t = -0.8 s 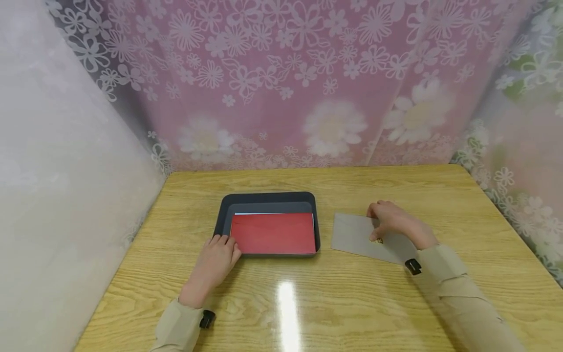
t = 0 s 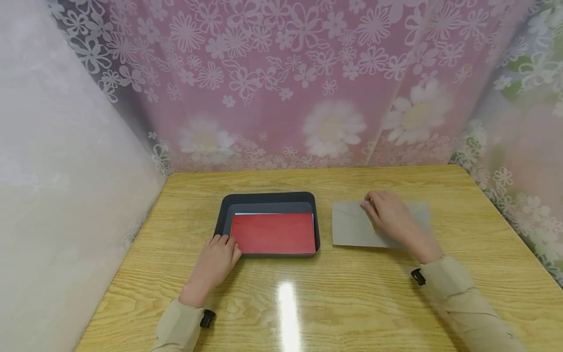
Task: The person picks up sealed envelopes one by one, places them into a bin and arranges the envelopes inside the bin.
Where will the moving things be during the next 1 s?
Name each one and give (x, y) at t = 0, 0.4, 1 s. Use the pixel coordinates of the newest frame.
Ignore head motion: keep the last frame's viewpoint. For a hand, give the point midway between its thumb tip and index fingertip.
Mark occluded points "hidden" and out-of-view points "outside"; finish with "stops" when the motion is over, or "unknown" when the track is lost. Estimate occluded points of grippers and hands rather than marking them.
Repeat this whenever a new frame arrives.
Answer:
gray envelope: (382, 225) (385, 209) hidden
right hand: (369, 203) (366, 187) unknown

